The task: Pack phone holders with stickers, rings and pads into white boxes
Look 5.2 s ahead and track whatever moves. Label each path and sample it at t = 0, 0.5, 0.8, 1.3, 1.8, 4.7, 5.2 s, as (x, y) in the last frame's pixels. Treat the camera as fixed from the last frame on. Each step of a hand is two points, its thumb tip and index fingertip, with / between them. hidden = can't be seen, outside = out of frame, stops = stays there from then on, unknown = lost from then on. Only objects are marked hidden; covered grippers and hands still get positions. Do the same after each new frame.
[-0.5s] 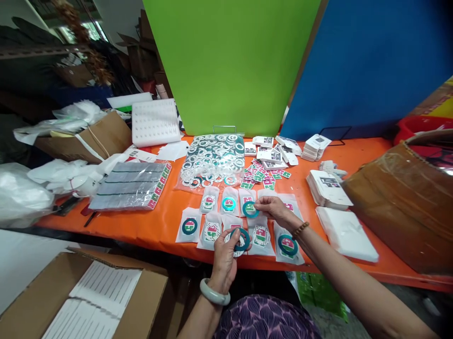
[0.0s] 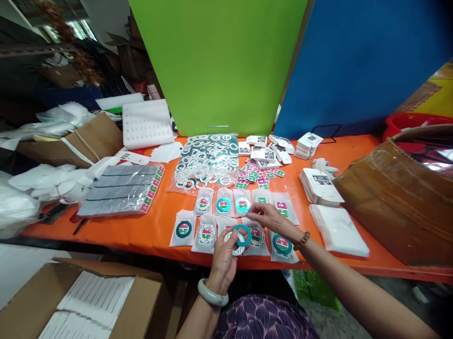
stack of teal and white rings: (237, 241) (241, 245) (247, 239) (255, 245) (257, 241) hidden hidden
teal ring: (242, 235) (261, 203) stops
white ring: hidden hidden (248, 238) (255, 235) (276, 223) (282, 206) (282, 206)
left hand: (241, 229)/(235, 227) (245, 228)/(242, 229) (249, 227)/(246, 225) (259, 228)/(256, 231) (261, 228)/(254, 229) (439, 133)/(440, 128) (426, 138)/(445, 131)
right hand: (247, 214)/(250, 218) (263, 199)/(268, 202) (260, 215)/(264, 217) (259, 237)/(264, 237) (283, 219)/(288, 221) unknown

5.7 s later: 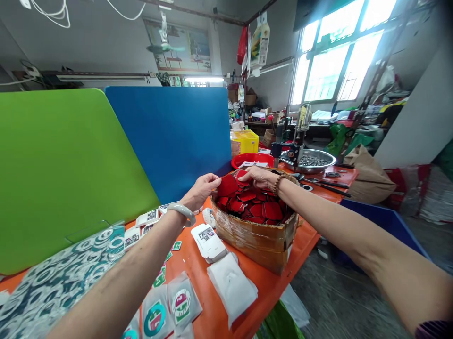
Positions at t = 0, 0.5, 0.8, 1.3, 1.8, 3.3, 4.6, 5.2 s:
stack of red pads: (228, 186) (204, 228) (165, 310) outside outside outside outside outside
left hand: (225, 181)/(220, 184) (197, 219)/(197, 222) (156, 298)/(153, 304) outside outside outside outside outside

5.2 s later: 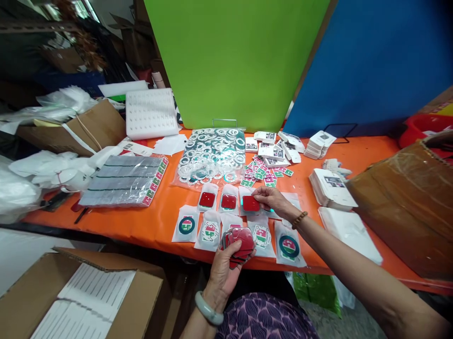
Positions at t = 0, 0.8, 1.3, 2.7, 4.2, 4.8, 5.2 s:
stack of red pads: (239, 245) (245, 244) (258, 245) (277, 261) (266, 276) (270, 283) (271, 281)
red square pad: hidden (254, 223) (269, 202) stops
left hand: (242, 240)/(237, 232) (251, 236)/(247, 227) (261, 238)/(256, 227) (281, 255)/(275, 245) (268, 270)/(262, 255) (276, 278)/(267, 261) (273, 275)/(267, 260)
right hand: (254, 197)/(255, 198) (259, 218)/(262, 217) (273, 198)/(277, 198) (301, 222)/(301, 226) (275, 216)/(275, 211) (302, 246)/(305, 241) (295, 240)/(295, 237)

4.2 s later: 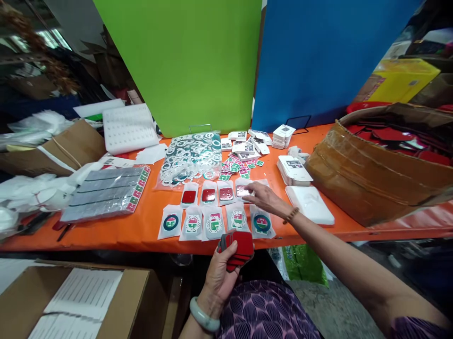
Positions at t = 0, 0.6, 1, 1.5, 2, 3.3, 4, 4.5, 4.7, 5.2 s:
stack of red pads: (238, 249) (242, 254) (242, 252) (237, 254) (227, 255) (204, 266) (190, 274) (185, 274) (182, 268) (176, 275)
red square pad: hidden hidden hidden (241, 248) (237, 220) hidden (233, 225) stops
red square pad: hidden hidden hidden hidden hidden (204, 261) (188, 233) (191, 228) (183, 230) hidden
red square pad: hidden hidden hidden hidden hidden hidden (190, 271) (188, 269) (185, 263) (176, 245)
left hand: (238, 242)/(235, 233) (245, 248)/(240, 238) (242, 246)/(240, 237) (239, 250)/(233, 236) (227, 248)/(224, 239) (195, 255)/(200, 248) (181, 260)/(191, 253) (181, 264)/(185, 255) (179, 261)/(181, 253) (170, 261)/(177, 255)
right hand: (244, 200)/(245, 197) (265, 219)/(270, 216) (265, 218)/(266, 216) (245, 245)/(245, 240) (240, 216)/(244, 215) (209, 240)/(208, 233) (194, 228)/(194, 230) (195, 219)/(193, 220) (185, 241)/(184, 235) (181, 254)/(173, 241)

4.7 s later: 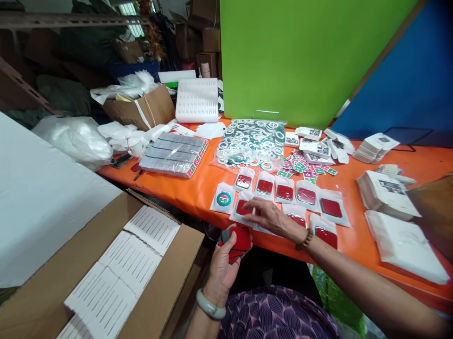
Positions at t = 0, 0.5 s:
red square pad: (241, 238) (236, 219)
left hand: (237, 233)/(235, 227) (226, 229)/(230, 227)
right hand: (245, 218)/(242, 211) (239, 228)/(234, 213)

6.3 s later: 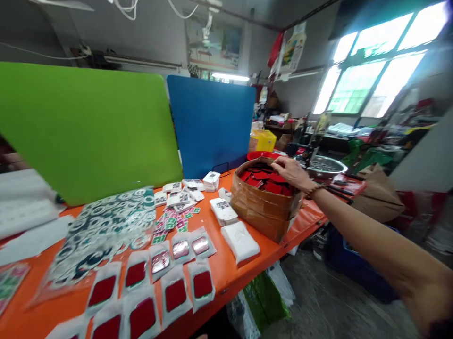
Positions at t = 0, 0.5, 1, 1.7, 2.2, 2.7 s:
right hand: (274, 165)/(273, 168) (225, 263)/(224, 265) (219, 258)/(217, 255) (220, 259)/(219, 255) (220, 261)/(218, 258) (219, 260)/(217, 259)

